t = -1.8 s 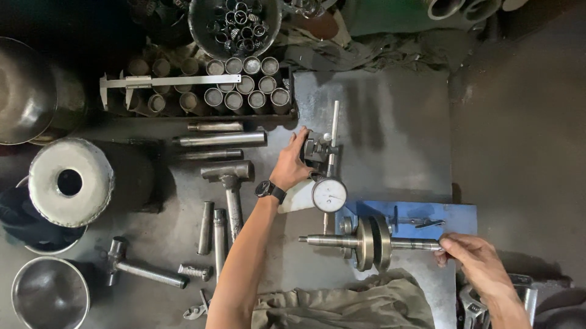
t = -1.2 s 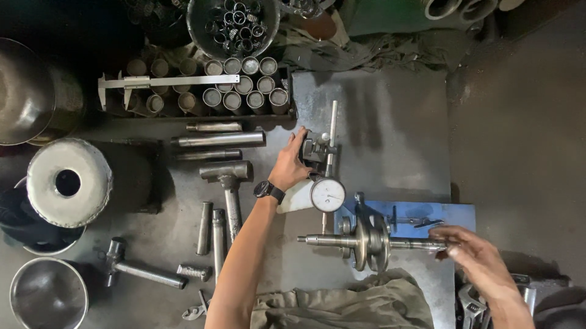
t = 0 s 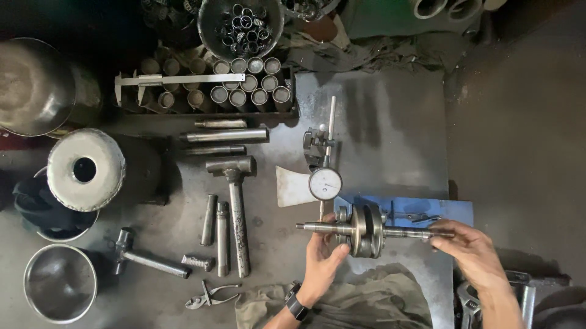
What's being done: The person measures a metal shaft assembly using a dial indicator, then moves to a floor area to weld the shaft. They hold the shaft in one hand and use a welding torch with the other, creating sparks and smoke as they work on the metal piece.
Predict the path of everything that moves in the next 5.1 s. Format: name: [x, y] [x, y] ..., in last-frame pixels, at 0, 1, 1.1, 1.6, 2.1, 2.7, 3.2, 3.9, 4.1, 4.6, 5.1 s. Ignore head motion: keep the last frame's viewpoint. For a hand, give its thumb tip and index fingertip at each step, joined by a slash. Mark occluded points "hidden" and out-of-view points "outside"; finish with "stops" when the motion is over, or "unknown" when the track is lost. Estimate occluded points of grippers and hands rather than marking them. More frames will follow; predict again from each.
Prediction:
steel crankshaft assembly with connecting rod: [366, 230] [368, 229] [369, 229] [370, 231] [388, 272] outside [511, 282] [494, 295] [462, 311] [340, 243] [333, 233]
left hand: [348, 247]/[335, 216] [350, 250]/[337, 217] [350, 250]/[338, 218] [337, 236]/[334, 219] [334, 226]/[356, 220] outside [332, 228]/[343, 201] [335, 259]/[343, 239] [404, 301]/[413, 282] [290, 240]/[297, 227] [292, 230]/[297, 234]
right hand: [434, 242]/[432, 230] [435, 243]/[433, 226] [440, 237]/[432, 227] [444, 237]/[437, 235] [463, 310]/[451, 288] outside/[506, 284] [489, 275]/[529, 287] [473, 307]/[507, 294] outside/[509, 298] [378, 268]/[383, 241] [365, 251]/[369, 230]

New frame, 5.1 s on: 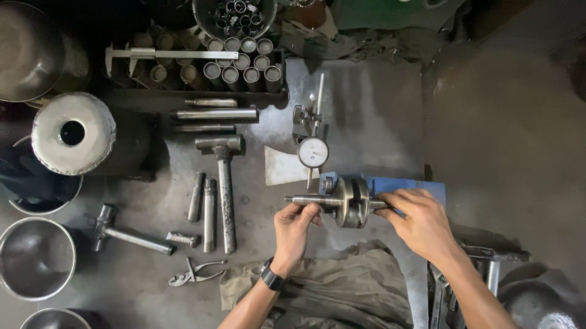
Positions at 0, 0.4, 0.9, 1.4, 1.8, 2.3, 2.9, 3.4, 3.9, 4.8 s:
left hand: [314, 205]/[318, 209] [313, 204]/[315, 199] [329, 214]/[318, 191] [329, 213]/[318, 191] [328, 214]/[317, 192] [325, 212]/[316, 192] [326, 214]/[319, 195] stops
right hand: [381, 212]/[382, 195] [382, 208]/[383, 187] [413, 194]/[405, 207] [410, 202]/[406, 200] [413, 195]/[404, 192] [408, 203]/[404, 202] [412, 195]/[404, 205] [405, 209]/[404, 195] [409, 198]/[405, 206] [409, 201]/[404, 204]

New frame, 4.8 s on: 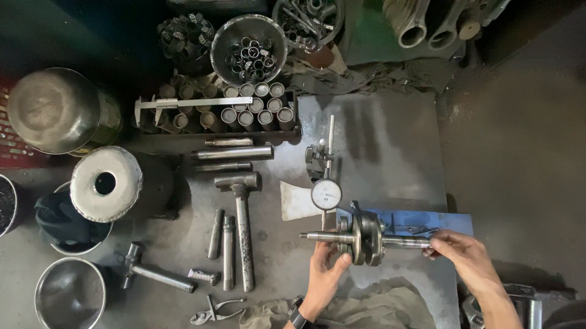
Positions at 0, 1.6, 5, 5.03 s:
steel crankshaft assembly with connecting rod: [366, 239] [409, 292] hidden hidden
left hand: [349, 256]/[341, 234] [377, 273]/[367, 269] unknown
right hand: [435, 242]/[429, 244] [421, 319]/[442, 262] unknown

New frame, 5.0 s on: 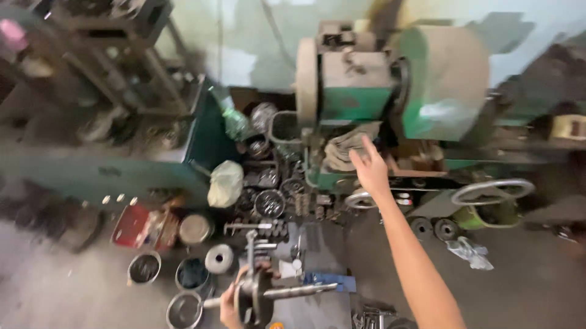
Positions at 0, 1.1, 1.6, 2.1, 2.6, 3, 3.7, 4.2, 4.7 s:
steel crankshaft assembly with connecting rod: [253, 296] [262, 321] [276, 271] [298, 283] [268, 272] [275, 269] [324, 245] [342, 205] [340, 197]
left hand: [231, 285]/[260, 263] [237, 313]/[272, 280] [254, 265]/[275, 250] [270, 274]/[292, 264] [247, 250]/[276, 240] [251, 247]/[283, 233] [292, 230]/[313, 218] [352, 205]/[339, 174] [292, 202]/[291, 188]
right hand: [351, 152]/[362, 138] [292, 311]/[297, 299] unknown

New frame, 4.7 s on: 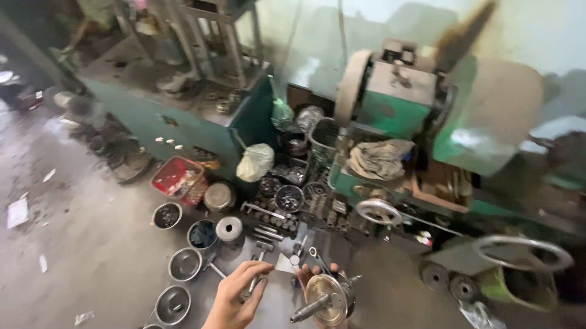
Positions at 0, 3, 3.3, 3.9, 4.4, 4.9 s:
steel crankshaft assembly with connecting rod: [329, 298] outside outside outside outside outside
dark weld-spattered metal ring with cable: hidden [41, 177] [41, 177] [41, 177] [41, 177] [82, 164]
left hand: [266, 282]/[271, 267] outside outside outside outside outside
right hand: [344, 281]/[331, 274] outside outside outside [47, 181]/[55, 175] [88, 158]/[93, 156]

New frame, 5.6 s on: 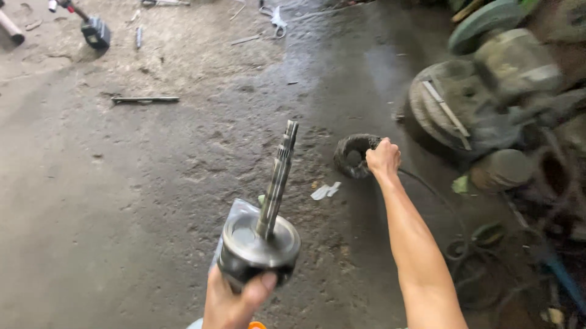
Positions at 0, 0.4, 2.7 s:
steel crankshaft assembly with connecting rod: [259, 251] hidden [322, 241]
dark weld-spattered metal ring with cable: [358, 155] [351, 173] [351, 173]
right hand: [373, 152]/[381, 147] [324, 202]/[319, 191] [422, 165]/[407, 172]

